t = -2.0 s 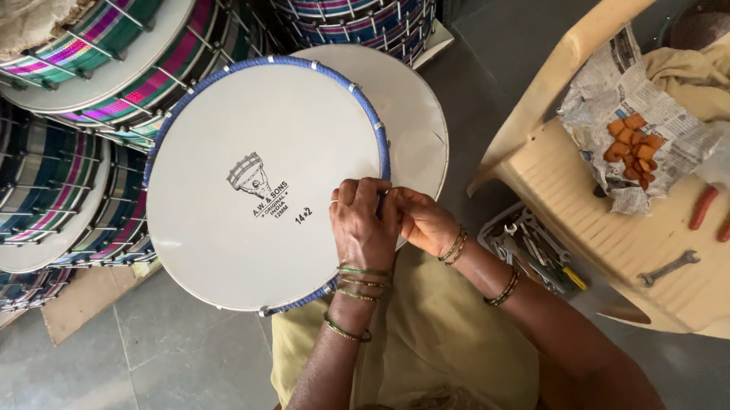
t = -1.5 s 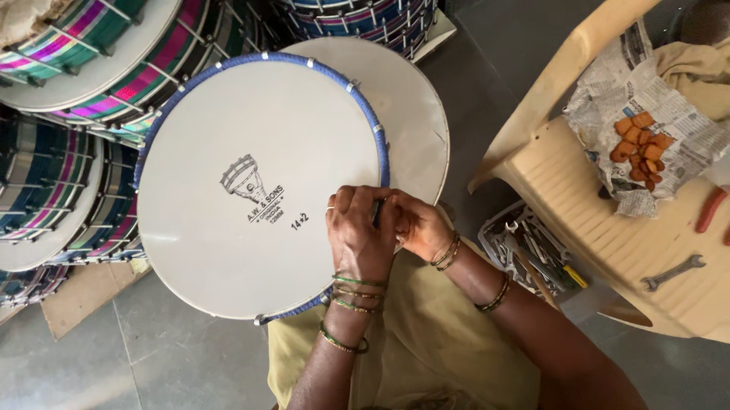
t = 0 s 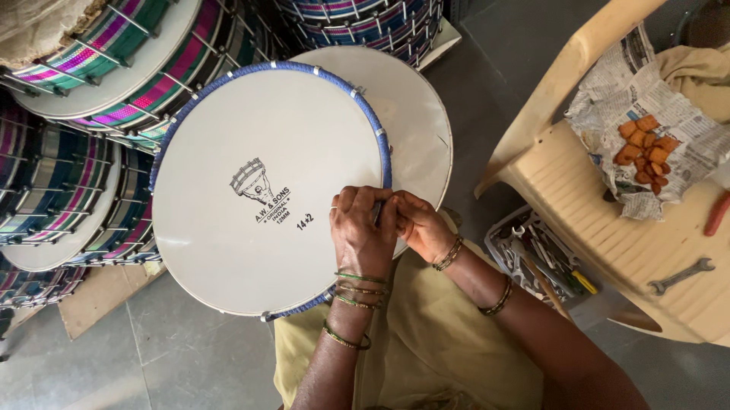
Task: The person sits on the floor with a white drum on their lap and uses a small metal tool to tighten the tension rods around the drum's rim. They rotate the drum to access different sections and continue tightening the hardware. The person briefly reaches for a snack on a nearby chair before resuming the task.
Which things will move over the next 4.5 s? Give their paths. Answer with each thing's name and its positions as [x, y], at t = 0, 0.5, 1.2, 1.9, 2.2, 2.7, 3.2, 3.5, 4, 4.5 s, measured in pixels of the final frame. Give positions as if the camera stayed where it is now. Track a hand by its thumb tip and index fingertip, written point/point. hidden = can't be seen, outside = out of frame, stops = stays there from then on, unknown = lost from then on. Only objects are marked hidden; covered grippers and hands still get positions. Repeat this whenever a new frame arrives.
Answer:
white drum with blue rim: [271, 190] [272, 186] [255, 187] [260, 182] [260, 182] [235, 194] [256, 187] stops
left hand: [392, 201]/[384, 196] [391, 206]/[386, 200] [301, 298]/[289, 288] [303, 297]/[290, 288] [301, 296]/[288, 288] [297, 291]/[286, 286] [346, 249]/[335, 242] [347, 257]/[337, 245] stops
right hand: [402, 197]/[390, 203] [404, 196]/[391, 206] [343, 273]/[342, 284] [345, 271]/[336, 281] [342, 275]/[338, 277] [360, 257]/[354, 270] [379, 241]/[370, 257] [376, 237]/[379, 266] [374, 242]/[376, 265] [376, 245]/[378, 268]

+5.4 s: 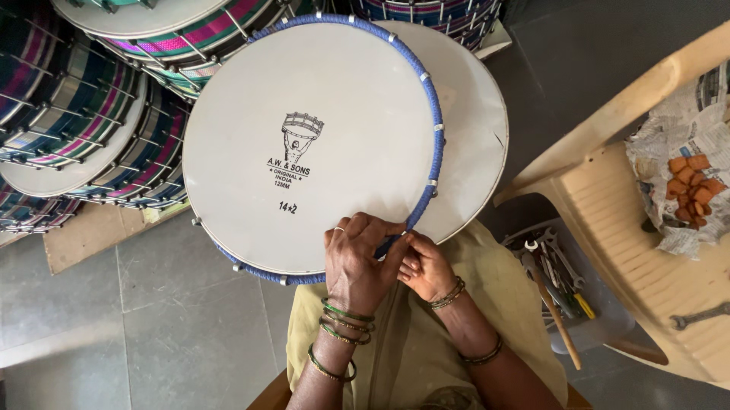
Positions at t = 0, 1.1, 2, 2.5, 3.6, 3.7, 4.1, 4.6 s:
white drum with blue rim: [313, 148] [282, 171] [305, 167] [322, 164] [317, 167] [314, 166] [319, 166] [325, 165]
newspaper wrapper with orange snacks: [686, 173] [686, 173] [686, 173] [693, 168] [689, 174] [694, 177] [706, 171] outside
left hand: [407, 240]/[400, 227] [396, 248]/[387, 241] [402, 250]/[397, 240] [405, 244]/[400, 237] [408, 248]/[401, 239] [409, 249]/[396, 243] [409, 246]/[402, 239] [409, 245]/[405, 239]
right hand: [413, 235]/[412, 249] [476, 191]/[481, 195] [593, 278]/[587, 265] [645, 251]/[660, 225] [681, 271]/[688, 261] [689, 269]/[703, 261] [680, 243]/[688, 229] [626, 214]/[628, 201]

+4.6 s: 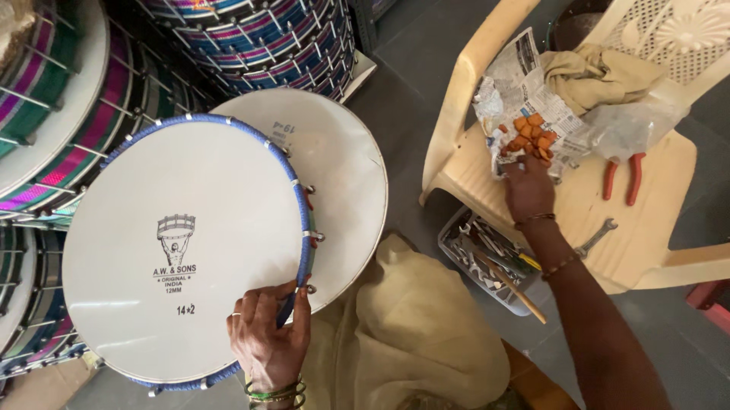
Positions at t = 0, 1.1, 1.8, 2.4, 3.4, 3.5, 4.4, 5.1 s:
newspaper wrapper with orange snacks: [526, 120] [537, 135] stops
right hand: [508, 179]/[505, 167] [541, 201]/[528, 184] [571, 163]/[566, 163] [557, 171]/[563, 166] [473, 264]/[469, 263] [461, 273]/[455, 271] [363, 285]/[360, 280] [361, 284]/[360, 279]

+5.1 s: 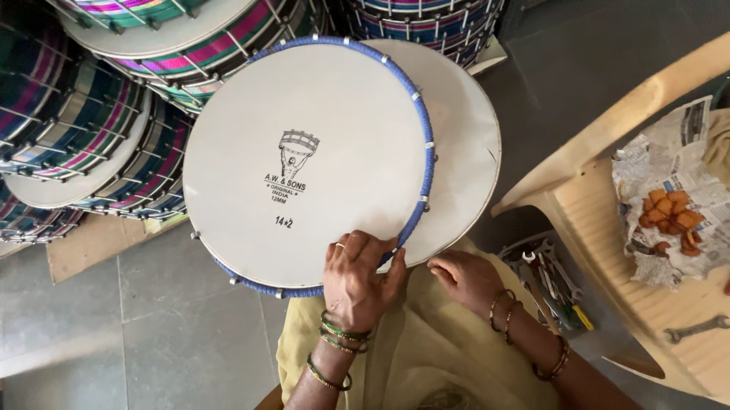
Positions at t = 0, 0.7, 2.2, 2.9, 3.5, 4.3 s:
white drum with blue rim: [308, 166] [314, 167] [324, 162] [322, 163] [319, 164] [314, 165]
left hand: [400, 254]/[394, 242] [400, 252]/[392, 244] [249, 284]/[234, 270] [249, 263]/[261, 255] [249, 260]/[270, 254] [291, 283]/[306, 267]
right hand: [434, 270]/[433, 264] [437, 272]/[437, 264] [453, 264]/[450, 254] stops

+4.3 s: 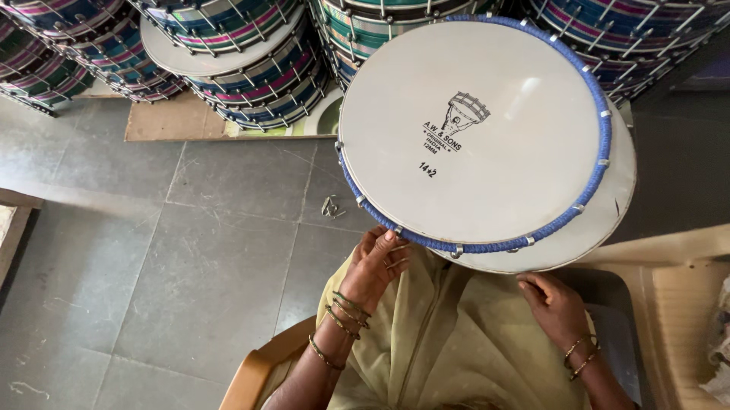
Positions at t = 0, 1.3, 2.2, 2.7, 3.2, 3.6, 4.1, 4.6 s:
left hand: [388, 233]/[396, 226] [428, 289]/[417, 270] [539, 243]/[522, 234] [537, 242]/[524, 232] [535, 239]/[520, 232] [534, 243]/[519, 236] stops
right hand: [522, 285]/[522, 276] [528, 273]/[520, 270] [512, 248]/[501, 238] [508, 251]/[497, 255] [540, 235]/[528, 234] [537, 224]/[540, 216] [541, 223]/[544, 213] [544, 226]/[548, 217]

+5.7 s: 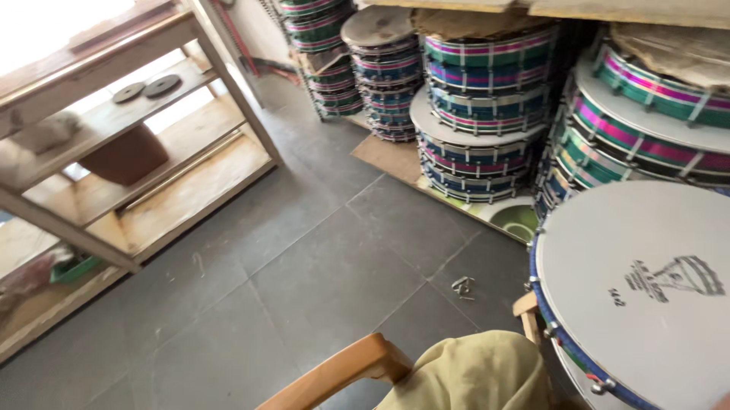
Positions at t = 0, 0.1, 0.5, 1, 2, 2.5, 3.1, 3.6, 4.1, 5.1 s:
white drum with blue rim: [659, 299] [656, 299] [664, 307] [691, 309] [727, 296] outside outside outside outside outside

